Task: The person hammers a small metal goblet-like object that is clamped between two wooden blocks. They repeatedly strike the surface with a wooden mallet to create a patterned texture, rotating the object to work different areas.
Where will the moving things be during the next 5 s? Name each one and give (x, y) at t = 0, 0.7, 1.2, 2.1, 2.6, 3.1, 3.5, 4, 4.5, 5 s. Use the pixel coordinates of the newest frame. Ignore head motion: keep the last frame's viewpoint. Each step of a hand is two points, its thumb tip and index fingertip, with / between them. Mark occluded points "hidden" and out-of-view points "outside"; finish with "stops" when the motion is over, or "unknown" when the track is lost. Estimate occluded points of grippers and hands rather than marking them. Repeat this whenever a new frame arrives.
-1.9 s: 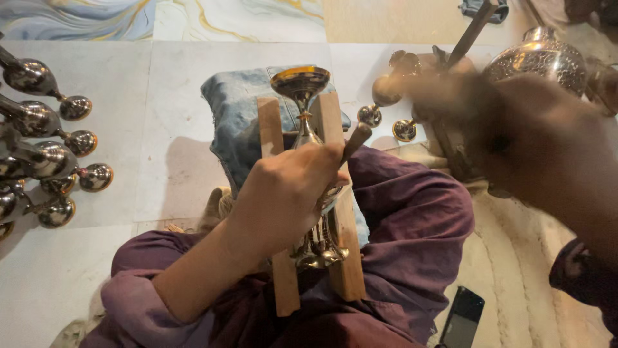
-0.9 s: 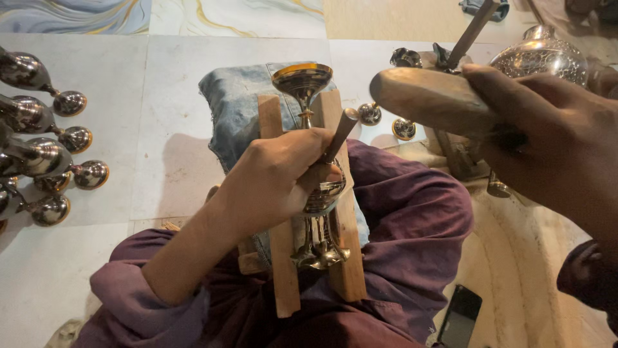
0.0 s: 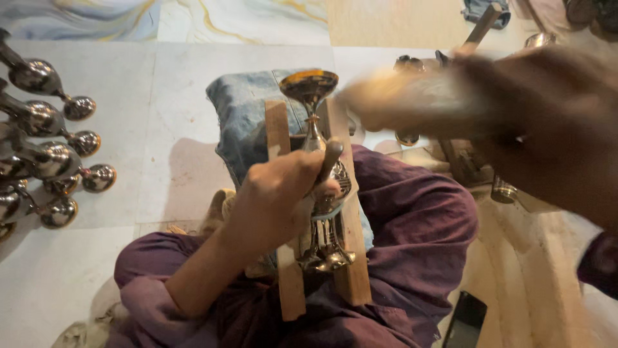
small engraved brass vase: (326, 186) (326, 186) (326, 186) (334, 214) (326, 230) stops
flat wooden mallet: (435, 104) (425, 167) hidden hidden hidden hidden hidden (376, 289) (412, 281) (455, 270)
metal chisel: (328, 162) (297, 195) (281, 211) (272, 159) (274, 123) (346, 93) (367, 97) (377, 105) stops
left hand: (332, 185)/(330, 156) (333, 204)/(321, 186) (287, 228)/(277, 212) (278, 160)/(272, 151) (287, 144)/(277, 124) (355, 127)/(340, 103) (354, 125)/(355, 93) (352, 123)/(358, 101) (345, 131)/(347, 103) (347, 130)/(347, 105)
right hand: (476, 112)/(466, 74) (463, 171)/(444, 127) (366, 275)/(367, 239) (368, 296)/(373, 287) (348, 315)/(347, 302) (322, 230)/(313, 222) (302, 239)/(296, 221) (385, 263)/(364, 268) (286, 268)/(271, 259) (301, 258)/(303, 233)

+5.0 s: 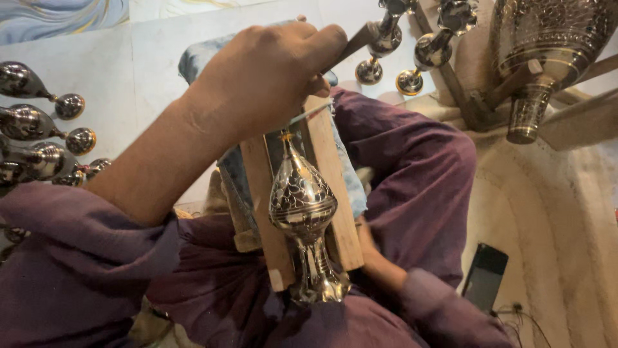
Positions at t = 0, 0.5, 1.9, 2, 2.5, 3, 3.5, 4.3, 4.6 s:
flat wooden mallet: (468, 223) (530, 202) (433, 93) (448, 93) (441, 61) (440, 56) (508, 58) (487, 21) (453, 34)
metal chisel: (351, 46) (359, 45) (345, 89) (346, 90) (334, 50) (339, 63) (325, 86) (332, 49) (329, 62)
left hand: (328, 85)/(321, 55) (328, 78)/(326, 53) (308, 97)/(313, 81) (314, 94)/(313, 83) (310, 81)/(309, 56) (304, 83)/(304, 73) (313, 106)/(302, 87) (305, 78)/(308, 58) (311, 87)/(303, 71)
right hand: (310, 227)/(311, 202) (544, 174)/(584, 151) (444, 91)/(464, 61) (444, 95)/(476, 64) (437, 86)/(465, 68) (454, 63)/(477, 45) (446, 44)/(468, 36) (453, 61)/(491, 27) (461, 54)/(487, 33)

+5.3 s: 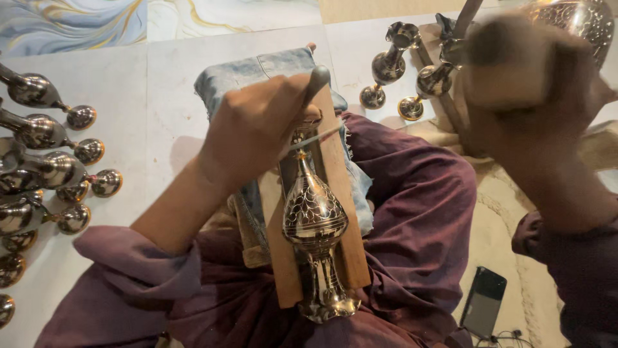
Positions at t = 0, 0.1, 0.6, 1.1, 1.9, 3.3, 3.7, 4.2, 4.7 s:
flat wooden mallet: (507, 68) (456, 63) (471, 53) (498, 107) (380, 47) (337, 74) (334, 116) (282, 31) (258, 93)
metal chisel: (313, 87) (323, 82) (317, 107) (292, 109) (290, 104) hidden hidden (262, 121) (266, 123)
left hand: (318, 117)/(318, 83) (321, 113)/(319, 74) (314, 118)/(310, 100) (309, 112)/(302, 97) (301, 115)/(291, 103) (285, 132)/(287, 117) (288, 148)/(287, 132) (283, 119)/(279, 119) (279, 134)/(277, 121)
right hand: (459, 95)/(495, 68) (467, 92)/(505, 59) (483, 72)/(493, 46) (487, 95)/(504, 54) (453, 40)/(450, 23) (440, 47)/(425, 17) (411, 86)/(396, 41) (384, 56)/(370, 25) (310, 46)/(284, 8)

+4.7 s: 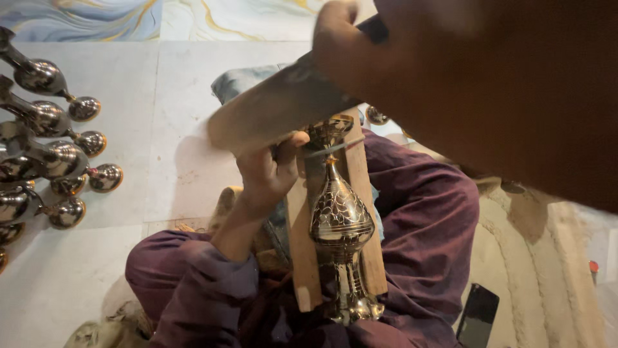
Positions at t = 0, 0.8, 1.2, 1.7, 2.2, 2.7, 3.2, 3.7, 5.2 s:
flat wooden mallet: (299, 97) (334, 75) (354, 95) (381, 75) (373, 78) (379, 100) (287, 102) (376, 95) (420, 134)
metal chisel: (283, 129) (287, 132) (298, 129) (313, 124) (296, 134) hidden hidden hidden (362, 112)
left hand: (291, 141)/(291, 128) (313, 141)/(305, 136) (321, 139)/(310, 135) (326, 137)/(318, 123) (321, 140)/(309, 136) (317, 144)/(315, 139) (315, 138)/(308, 136) (319, 143)/(321, 131) (328, 129)/(330, 121)
right hand: (356, 57)/(338, 21) (404, 93)/(414, 64) (438, 85)/(430, 55) (443, 76)/(437, 48) (458, 71)/(465, 56) (456, 88)/(447, 50) (405, 72)/(394, 39) (446, 141)/(452, 76) (411, 154)/(433, 134)

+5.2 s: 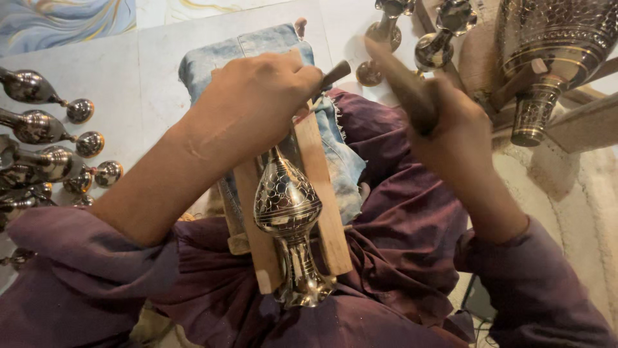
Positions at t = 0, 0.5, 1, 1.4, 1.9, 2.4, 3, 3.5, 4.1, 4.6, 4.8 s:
small engraved brass vase: (287, 200) (287, 200) (287, 200) (287, 200) (287, 200) (287, 200) (287, 200) (287, 200) (308, 218) (302, 227) (306, 230)
flat wooden mallet: (410, 92) (434, 99) (427, 98) (430, 74) (443, 92) (400, 51) (377, 83) (420, 156) (463, 266) (450, 271) (443, 270)
metal chisel: (332, 76) (339, 93) (340, 93) (313, 96) (306, 108) (240, 103) (224, 83) (209, 65) (307, 88) (330, 124) (345, 128)
left hand: (298, 101)/(299, 92) (297, 104)/(313, 89) (292, 103)/(306, 94) (287, 109)/(290, 93) (288, 110)/(282, 110) (267, 112)/(251, 105) (288, 112)/(284, 95) (238, 83)/(237, 71) (287, 111)/(299, 96) (308, 142)/(313, 130) (317, 140)/(320, 135)
right hand: (402, 116)/(425, 89) (417, 107)/(452, 86) (395, 125)/(426, 100) (408, 94)/(439, 69) (418, 90)/(445, 70) (441, 62)/(458, 42) (468, 66)/(470, 51) (394, 220)/(386, 196) (402, 326)/(359, 280) (413, 312)/(367, 277) (415, 309)/(370, 275)

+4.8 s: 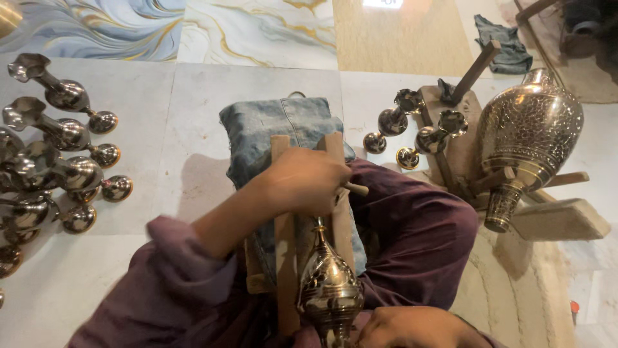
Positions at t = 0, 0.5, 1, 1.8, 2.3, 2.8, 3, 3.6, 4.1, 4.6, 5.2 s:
flat wooden mallet: (425, 331) (415, 242) (412, 194) (476, 160) (454, 169) (446, 147) (430, 147) (426, 137) (438, 110) (431, 122) (400, 109)
metal chisel: (353, 189) (358, 152) (371, 166) (363, 170) (351, 176) (348, 163) (346, 163) (329, 176) (325, 160) (310, 168) (296, 165)
left hand: (328, 194)/(330, 189) (354, 182)/(343, 156) (343, 185)/(351, 169) (336, 191)/(340, 172) (334, 193)/(336, 180) (332, 184)/(337, 167) (324, 184)/(336, 165) (326, 193)/(323, 175) (324, 183)/(330, 154) (317, 184)/(314, 163) (313, 184)/(303, 174)
right hand: outside/(358, 327) (400, 258)/(401, 231) (412, 231)/(421, 192) (432, 196)/(461, 156) (437, 185)/(449, 148) (435, 177)/(456, 142) (433, 166)/(449, 135) (431, 149)/(436, 116) (429, 145)/(437, 102) (420, 129)/(415, 101) (426, 139)/(422, 92)

